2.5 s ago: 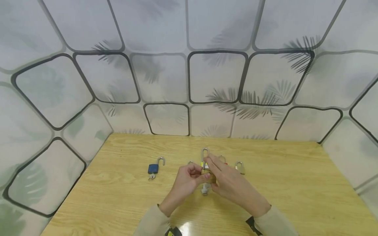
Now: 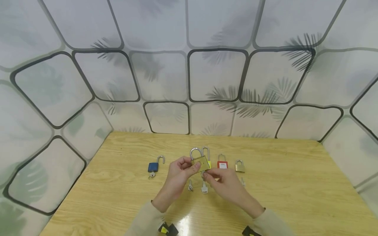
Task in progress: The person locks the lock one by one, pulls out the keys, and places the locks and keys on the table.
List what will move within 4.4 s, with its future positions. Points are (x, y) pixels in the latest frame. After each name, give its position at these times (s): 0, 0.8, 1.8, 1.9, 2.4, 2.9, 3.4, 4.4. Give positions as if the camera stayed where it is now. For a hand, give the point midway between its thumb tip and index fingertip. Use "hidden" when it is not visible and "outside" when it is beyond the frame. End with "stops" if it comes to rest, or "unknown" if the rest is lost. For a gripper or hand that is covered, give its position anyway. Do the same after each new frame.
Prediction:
large brass padlock: (201, 163) (201, 162) (202, 161) (202, 160) (191, 153) (169, 150) (161, 155) (148, 156)
long silver key with ring: (204, 174) (205, 172) (206, 171) (206, 170) (206, 173) (204, 174) (197, 183) hidden
left hand: (198, 164) (198, 161) (198, 159) (198, 158) (188, 152) (167, 149) (158, 153) (146, 157)
right hand: (203, 176) (203, 176) (205, 175) (205, 175) (208, 179) (205, 180) (200, 187) (173, 190)

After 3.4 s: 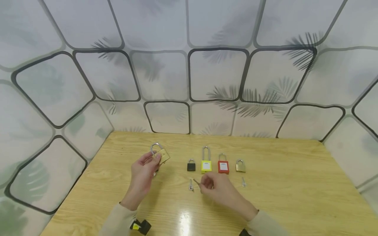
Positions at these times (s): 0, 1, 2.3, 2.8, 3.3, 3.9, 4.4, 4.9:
large brass padlock: (162, 155) (148, 156) (172, 158) (177, 163) stops
long silver key with ring: (197, 183) hidden (173, 186) stops
left hand: (159, 153) (147, 157) (170, 156) (175, 159) (176, 160) (164, 154) (154, 168) (157, 169)
right hand: (201, 186) (174, 189) (213, 164) (239, 161) (240, 162) (242, 163) (243, 165) (242, 167)

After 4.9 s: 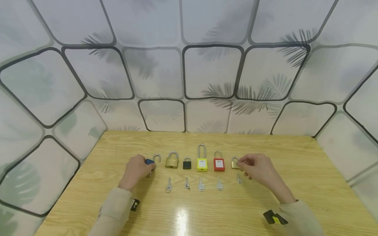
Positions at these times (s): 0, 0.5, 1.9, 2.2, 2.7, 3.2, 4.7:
blue padlock: (149, 163) (149, 161) (192, 171) (192, 172) (197, 175) (201, 177) (198, 175)
small dark metal key with ring: hidden hidden (188, 182) (190, 182) (194, 185) (197, 188) (198, 186)
left hand: (152, 168) (151, 162) (191, 171) (193, 172) (197, 175) (201, 177) (198, 173)
right hand: (237, 164) (238, 165) (208, 163) (208, 164) (207, 161) (203, 160) (199, 170)

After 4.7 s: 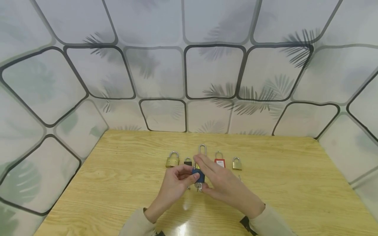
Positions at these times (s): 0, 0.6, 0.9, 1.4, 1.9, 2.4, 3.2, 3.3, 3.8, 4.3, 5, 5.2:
blue padlock: (198, 176) (198, 176) (199, 177) (197, 177) (197, 177) (197, 177) (191, 166) (191, 166) (193, 168) (193, 168) (160, 151) (156, 152)
small dark metal key with ring: (198, 186) (198, 186) (198, 188) (197, 187) (197, 188) (196, 188) (195, 176) (195, 176) (198, 179) (198, 180) (197, 181) (193, 183)
left hand: (198, 174) (198, 174) (198, 175) (197, 175) (197, 177) (198, 176) (191, 167) (191, 167) (193, 167) (192, 167) (160, 151) (155, 151)
right hand: (199, 171) (199, 172) (199, 172) (197, 172) (197, 174) (197, 174) (199, 175) (198, 178) (198, 180) (199, 181) (201, 186) (198, 187)

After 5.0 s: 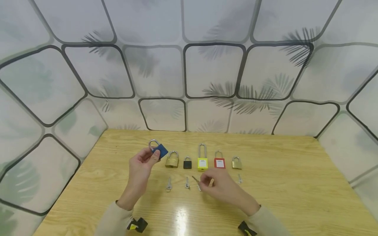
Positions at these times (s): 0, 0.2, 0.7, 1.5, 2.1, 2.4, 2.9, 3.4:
blue padlock: (159, 151) (156, 151) (142, 150) (138, 149) (140, 150) (146, 152) (154, 160) (156, 162)
small dark metal key with ring: (196, 180) (193, 182) (180, 184) (161, 184) (151, 184) stops
left hand: (159, 150) (155, 151) (141, 149) (137, 148) (139, 149) (145, 151) (154, 159) (154, 160)
right hand: (200, 186) (198, 187) (180, 185) (156, 186) (155, 183) (172, 169) (225, 160) (253, 160)

